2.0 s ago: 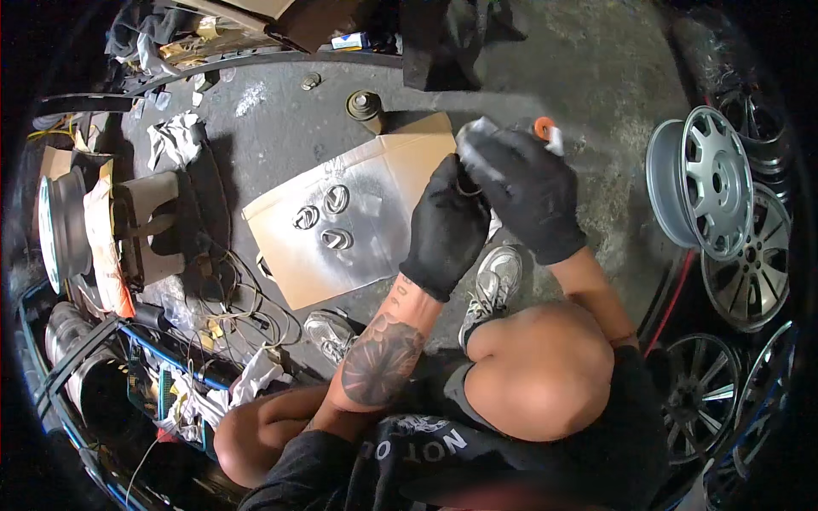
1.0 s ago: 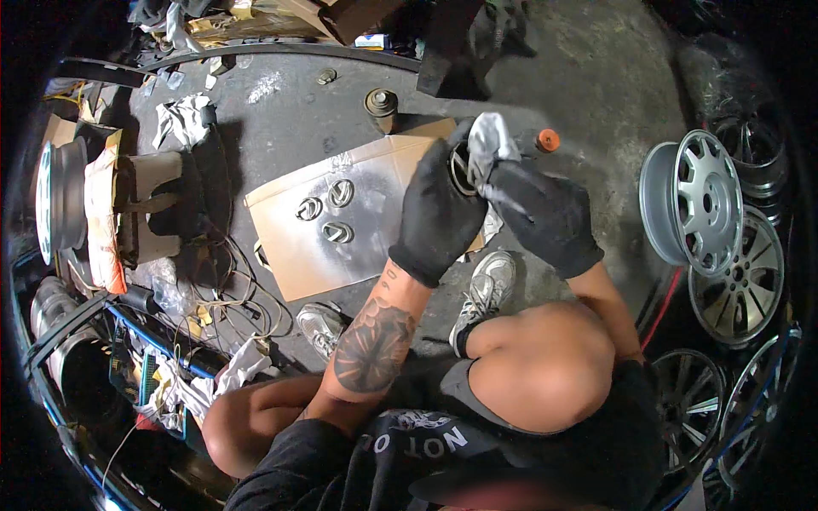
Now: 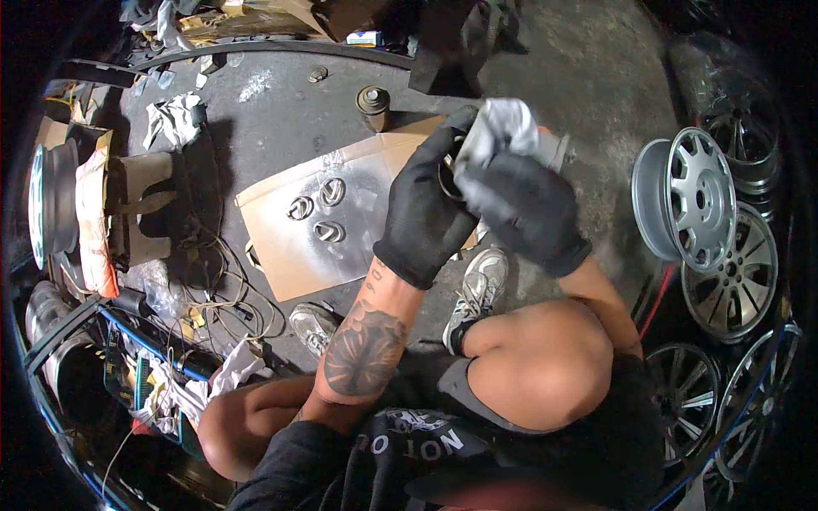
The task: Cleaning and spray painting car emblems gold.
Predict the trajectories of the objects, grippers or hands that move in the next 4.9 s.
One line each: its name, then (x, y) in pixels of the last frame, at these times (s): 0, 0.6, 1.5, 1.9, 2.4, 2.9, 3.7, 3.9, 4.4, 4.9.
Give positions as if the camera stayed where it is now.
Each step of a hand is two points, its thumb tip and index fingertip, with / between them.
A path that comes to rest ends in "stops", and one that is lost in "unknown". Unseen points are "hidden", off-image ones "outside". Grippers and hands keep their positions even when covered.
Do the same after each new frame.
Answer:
oval metal Lexus emblem: (454, 176) (460, 180) (447, 175) (437, 174) (436, 178) (435, 181) (427, 178) (419, 170) (451, 164) (426, 169)
white-gray cleaning rag: (496, 138) (507, 137) (482, 157) (460, 153) (438, 151) (476, 152) (462, 128) (466, 135) (479, 101) (469, 102)
left hand: (447, 131)/(478, 113) (450, 139)/(484, 117) (423, 136)/(437, 105) (408, 133)/(427, 120) (390, 129)/(411, 112) (369, 131)/(396, 117) (405, 120)/(458, 97) (391, 112)/(453, 92) (475, 159)/(448, 98) (405, 126)/(418, 87)
right hand: (481, 207)/(472, 172) (493, 205)/(483, 179) (469, 234)/(457, 210) (480, 196)/(477, 162) (458, 205)/(440, 177) (465, 209)/(466, 170) (472, 194)/(441, 170) (465, 214)/(429, 197) (470, 156)/(462, 124) (472, 188)/(467, 155)

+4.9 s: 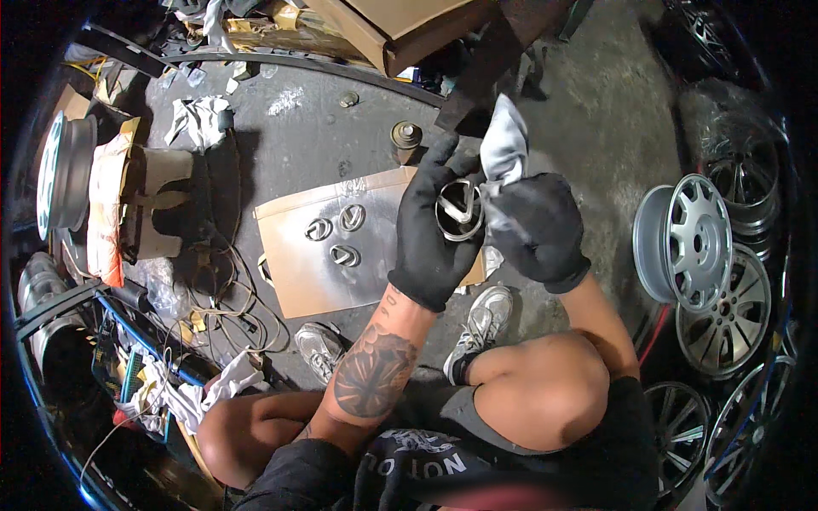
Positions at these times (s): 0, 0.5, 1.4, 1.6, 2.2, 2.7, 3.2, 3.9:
oval metal Lexus emblem: (459, 211) (453, 212) (438, 214) (440, 213) (432, 232) (434, 225) (437, 217) (431, 218)
white-gray cleaning rag: (502, 153) (490, 187) (491, 176) (496, 190) (462, 207) (476, 178) (498, 184) (535, 231)
left hand: (445, 169)/(457, 134) (438, 158)/(472, 125) (405, 157)/(452, 137) (402, 150)/(473, 124) (364, 158)/(486, 129) (380, 162)/(487, 141) (395, 179)/(446, 121) (421, 166)/(464, 133)
right hand: (497, 231)/(497, 201) (473, 246)/(473, 210) (473, 236)/(465, 212) (489, 233)/(483, 210) (450, 279)/(452, 225) (454, 266)/(432, 237) (458, 278)/(449, 269) (590, 193)/(528, 206)

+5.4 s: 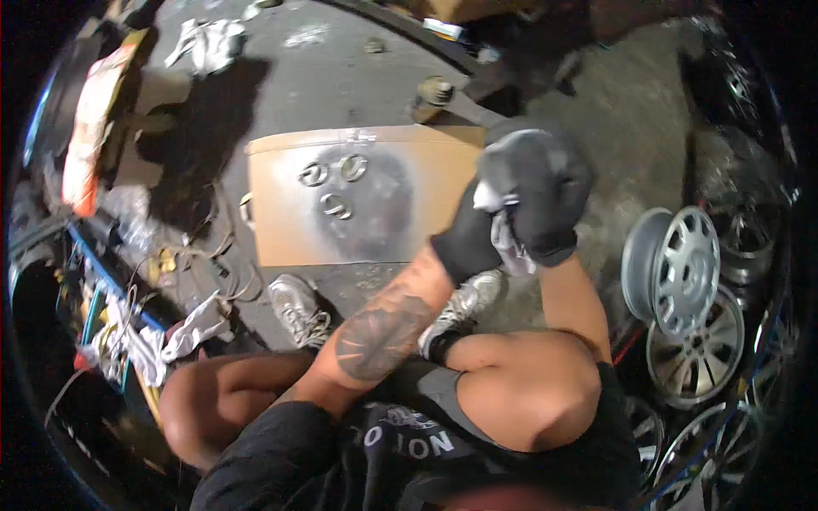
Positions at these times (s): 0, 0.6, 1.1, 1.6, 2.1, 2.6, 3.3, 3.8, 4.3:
white-gray cleaning rag: (498, 217) (508, 125) (457, 81) (268, 216) (203, 146) stops
small yellow and gray sandpaper: hidden (154, 273) (154, 273) (154, 273) (154, 273) (152, 270) (208, 216) (196, 234) (202, 252)
left hand: (538, 199)/(544, 184) (525, 172)/(535, 155) (466, 36)/(513, 35) (188, 194)/(206, 179) (168, 272)/(169, 268) (170, 267)/(177, 264) (211, 241)/(229, 247) (181, 202)/(209, 163) (172, 196)/(215, 149)
right hand: (546, 165)/(507, 162) (521, 78)/(516, 75) (401, 29)/(397, 4) (207, 217)/(209, 214) (207, 152)/(206, 121) (345, 323)/(350, 323) (226, 217)/(233, 202) (224, 248)/(196, 231) (237, 274)/(209, 246)

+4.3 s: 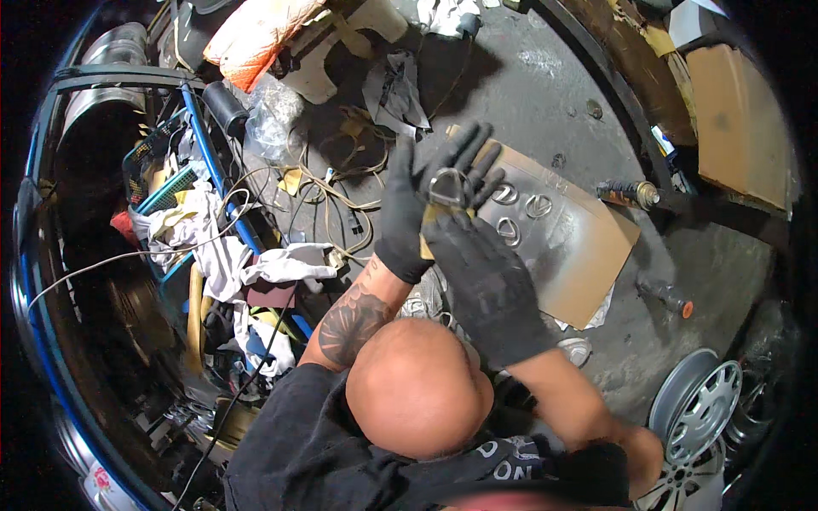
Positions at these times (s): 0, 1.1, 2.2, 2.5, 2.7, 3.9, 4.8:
oval metal Lexus emblem: (449, 190) (482, 218) (482, 210) (461, 202) (472, 204) (456, 220) (459, 210)
small yellow and gray sandpaper: (437, 224) (489, 220) (479, 223) (477, 209) (487, 209) (456, 230) (534, 207)
left hand: (412, 137)/(482, 124) (390, 163)/(528, 122) (455, 140)/(515, 128) (425, 134)/(469, 101) (453, 140)/(475, 108) (458, 190)/(461, 159) (434, 154)/(451, 128)
right hand: (460, 265)/(446, 222) (488, 253)/(478, 215) (474, 289)/(459, 258) (489, 262)/(472, 223) (491, 251)/(479, 216) (472, 253)/(460, 232) (532, 237)/(530, 215)

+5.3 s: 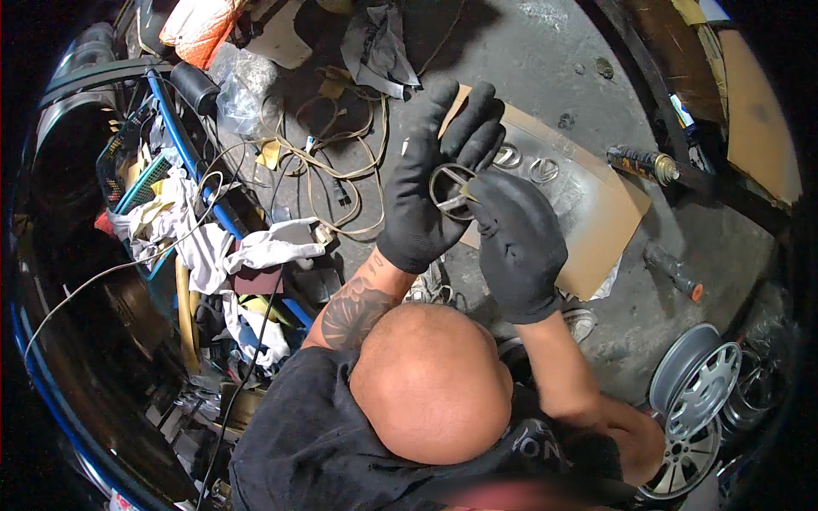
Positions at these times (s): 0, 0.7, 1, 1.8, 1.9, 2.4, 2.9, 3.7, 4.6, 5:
oval metal Lexus emblem: (455, 192) (468, 184) (466, 180) (475, 190) (466, 187) (468, 183) (467, 189) hidden hidden hidden
small yellow and gray sandpaper: (469, 193) (470, 193) (486, 189) (498, 182) (473, 194) (484, 182) (476, 184) (462, 188) (462, 183) hidden
left hand: (418, 126)/(452, 84) (425, 129)/(468, 100) (462, 144)/(455, 88) (467, 143)/(454, 84) (460, 138)/(449, 83) (465, 150)/(447, 93) (456, 142)/(447, 93) (399, 129)/(471, 98) (419, 123)/(458, 103) (458, 137)/(498, 136)
right hand: (488, 211)/(480, 184) (484, 236)/(464, 213) (490, 225)/(482, 205) (494, 224)/(488, 205) (488, 224)/(483, 203) (485, 215)/(481, 197) (506, 214)/(527, 218) (454, 215)/(451, 196) (460, 222)/(457, 193) (470, 207)/(470, 183)

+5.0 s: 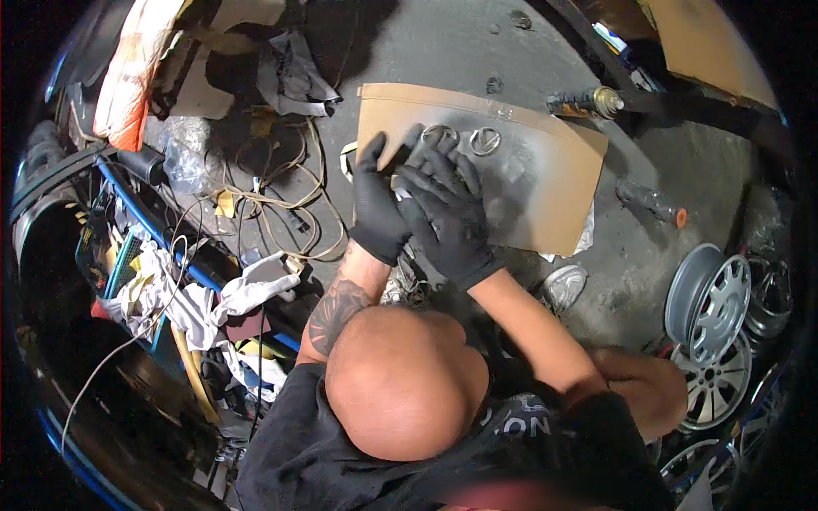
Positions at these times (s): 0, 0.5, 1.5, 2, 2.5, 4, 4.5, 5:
oval metal Lexus emblem: hidden (424, 216) (504, 187) (504, 185) (480, 201) (508, 188) (472, 272) (470, 328)
paint-stained cardboard sheet: (486, 170) (486, 170) (491, 171) (488, 167) (463, 171) (477, 188) (451, 291) (469, 357)
oval metal Lexus emblem: (440, 138) (440, 138) (440, 138) (447, 135) (435, 132) (425, 164) (413, 287) (460, 371)
oval metal Lexus emblem: (484, 141) (484, 141) (484, 141) (490, 140) (475, 151) (468, 148) (431, 263) (449, 356)
oval metal Lexus emblem: (462, 178) (462, 178) (462, 178) (463, 176) (441, 176) (459, 192) (451, 297) (478, 357)
gold spray paint can: (587, 103) (587, 103) (587, 103) (587, 103) (587, 103) (522, 18) (413, 87) (347, 284)
left hand: (383, 139)/(423, 125) (415, 171)/(420, 159) (380, 183)/(369, 189) (437, 233)/(451, 239) (434, 223)/(439, 222) (473, 269)/(479, 278) (499, 320)/(490, 313) (513, 331)/(504, 328)
right hand: (411, 202)/(405, 180) (463, 251)/(457, 236) (589, 223)/(591, 221) (569, 159)/(593, 133) (569, 170)/(573, 166) (496, 18)/(487, 7) (397, 73)/(369, 61) (357, 284)/(339, 292)

